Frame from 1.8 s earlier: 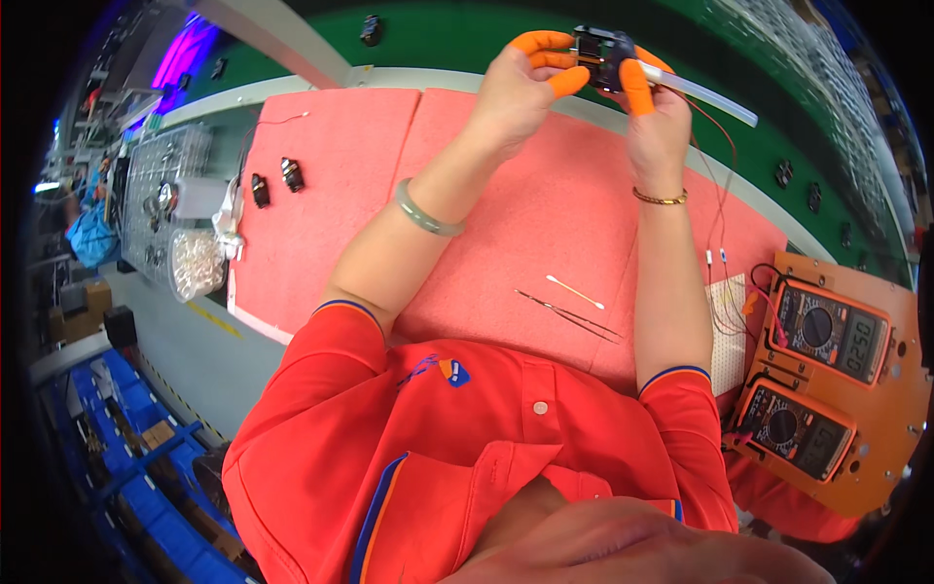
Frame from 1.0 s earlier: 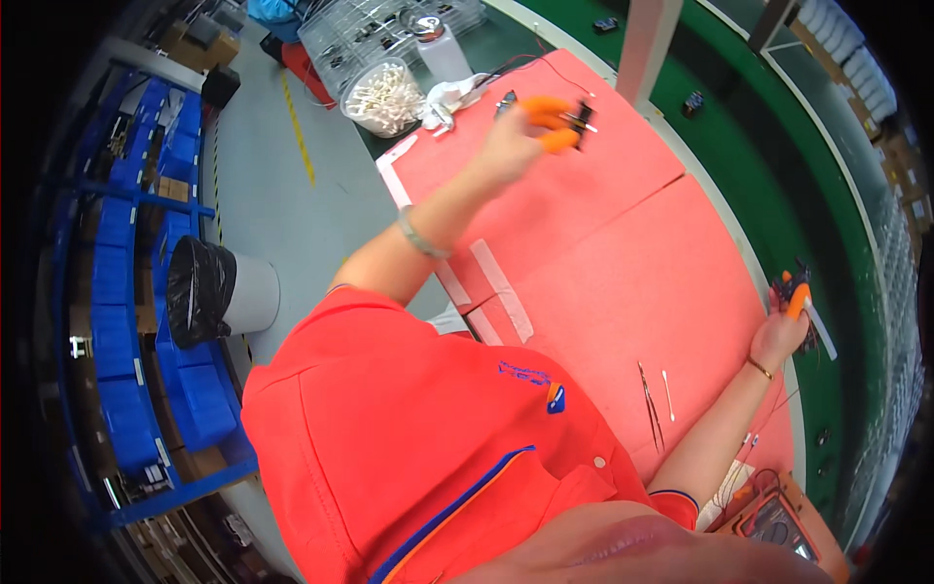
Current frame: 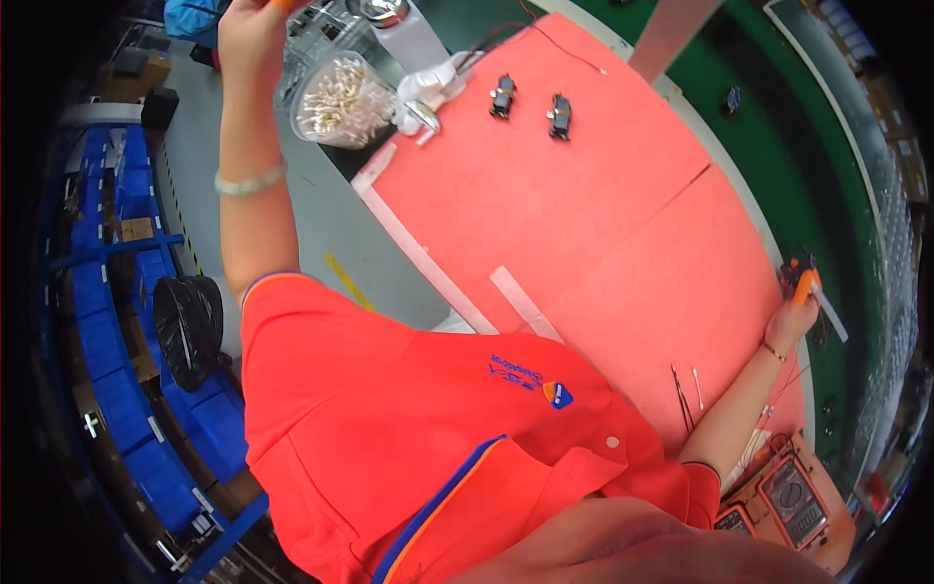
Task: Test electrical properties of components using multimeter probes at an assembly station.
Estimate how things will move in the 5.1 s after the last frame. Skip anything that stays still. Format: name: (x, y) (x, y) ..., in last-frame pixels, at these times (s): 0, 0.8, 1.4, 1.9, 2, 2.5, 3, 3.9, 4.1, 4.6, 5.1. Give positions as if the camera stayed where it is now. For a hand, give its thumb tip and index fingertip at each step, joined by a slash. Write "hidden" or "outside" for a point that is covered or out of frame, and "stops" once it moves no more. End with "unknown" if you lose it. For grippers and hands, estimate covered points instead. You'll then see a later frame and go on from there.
black test probe fixture with white tube and wires: (798, 277) (798, 263) (799, 255) (801, 258) (799, 258) (802, 271) (808, 271) (815, 275) (818, 269) (825, 268) (825, 265)
small black component: (560, 117) (666, 142) (799, 251) (800, 256) (800, 257) (720, 170) (661, 134) (545, 85) stops
small black component: (731, 101) (731, 101) (731, 101) (731, 101) (731, 101) (731, 101) (731, 101) (814, 267) (817, 261) (765, 130) (820, 237)
left hand: outside (663, 151)/(667, 116) (787, 261)/(803, 229) (785, 267)/(805, 232) (786, 268)/(806, 234) (712, 171)/(727, 136) (624, 85)/(624, 63) (806, 265)/(813, 250) (804, 254)/(816, 230) (756, 132)/(768, 119) (809, 225)/(819, 219)
right hand: (803, 276)/(804, 263) (802, 275)/(803, 253) (798, 266)/(801, 252) (801, 271)/(805, 254) (798, 272)/(802, 255) (812, 279)/(806, 257) (817, 285)/(809, 264) (815, 284)/(818, 275) (816, 274)/(820, 267) (820, 276)/(827, 264) (819, 270)/(828, 262)

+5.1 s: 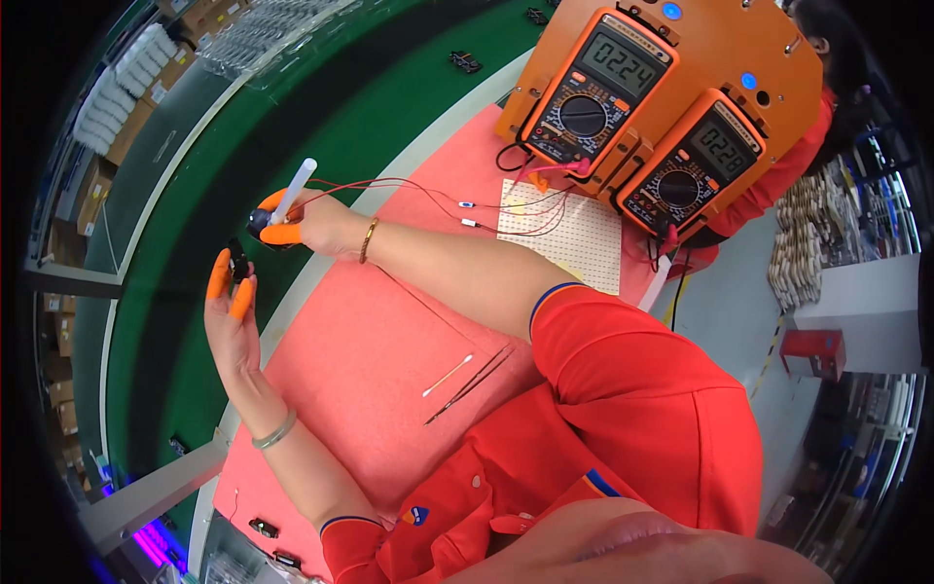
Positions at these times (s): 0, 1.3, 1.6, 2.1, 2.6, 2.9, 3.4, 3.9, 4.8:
black test probe fixture with white tube and wires: (264, 225) (264, 234) (266, 245) (282, 204) (289, 186) (292, 181) (278, 212) (274, 216) (271, 221)
small black component: (238, 263) (252, 260) (254, 271) (232, 271) (241, 247) (272, 228) hidden hidden hidden
small black component: (178, 444) (178, 444) (178, 444) (178, 444) (178, 444) (178, 444) (192, 397) (248, 254) (246, 257)
left hand: (237, 277)/(231, 251) (254, 265)/(256, 251) (257, 261)/(259, 253) (233, 273)/(224, 254) (242, 255)/(231, 233) (265, 233)/(244, 223) (199, 401)/(190, 378) (240, 271)/(236, 251) (255, 260)/(244, 249)
right hand: (271, 236)/(262, 218) (271, 241)/(267, 232) (271, 248)/(264, 241) (285, 202)/(276, 189) (296, 176)/(290, 170) (299, 173)/(291, 167) (284, 203)/(275, 194) (274, 219)/(272, 204) (276, 216)/(268, 206)

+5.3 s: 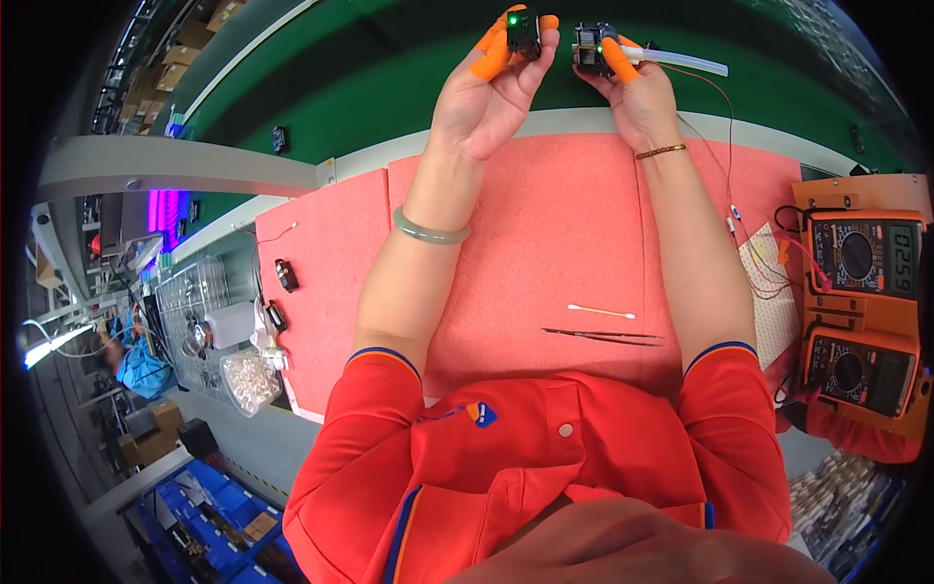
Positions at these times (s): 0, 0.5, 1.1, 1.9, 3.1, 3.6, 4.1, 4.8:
black test probe fixture with white tube and wires: (595, 48) (605, 49) (593, 46) (564, 62) (588, 72) (598, 65) (604, 63) (593, 59)
small black component: (522, 32) (683, 66) stops
small black component: (279, 139) (279, 139) (440, 65) (561, 79) (511, 42) (502, 26) (548, 57) (548, 57)
small black component: hidden (275, 148) (275, 148) (275, 148) (275, 148) (275, 148) (275, 148) (450, 52)
left hand: (496, 35)/(515, 17) (504, 51)/(490, 28) (434, 84)/(431, 61) (525, 75)/(531, 65) (502, 49)/(491, 22) (481, 34)/(497, 14) (499, 50)/(484, 32) (464, 71)/(446, 40)
right hand: (609, 47)/(600, 36) (616, 48)/(607, 38) (606, 45)/(599, 35) (561, 59)/(561, 59) (581, 63)/(585, 50) (599, 59)/(599, 48) (607, 55)/(602, 48) (603, 52)/(594, 44)

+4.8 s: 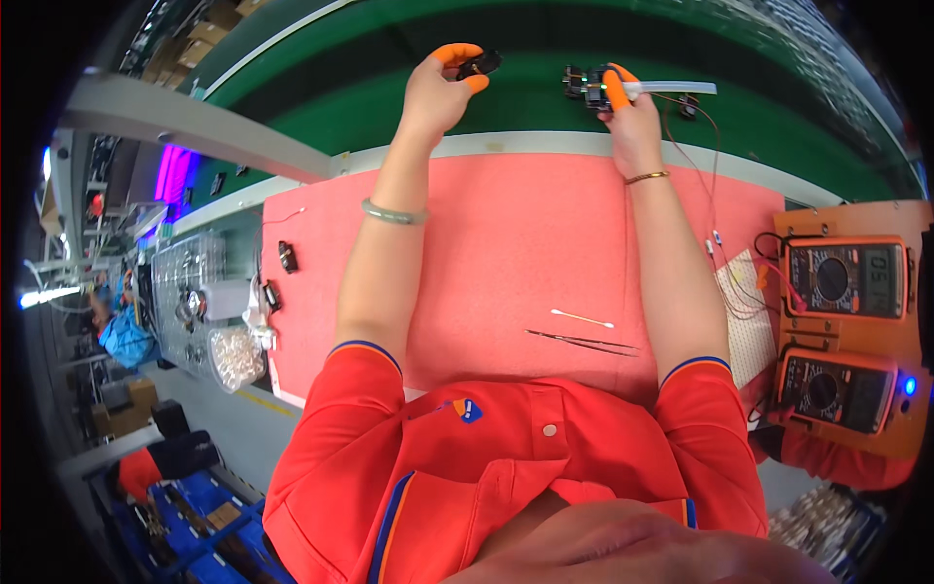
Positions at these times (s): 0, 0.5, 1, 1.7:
black test probe fixture with white tube and wires: (603, 88) (599, 80) (583, 73) (582, 75)
small black component: (479, 64) (557, 58) (582, 90) (601, 107)
left hand: (485, 85)/(473, 55) (512, 66)/(510, 47) (529, 86)/(533, 75) (535, 94)/(551, 84)
right hand: (612, 81)/(606, 74) (602, 79)/(604, 61) (578, 84)/(581, 59) (579, 91)/(582, 61)

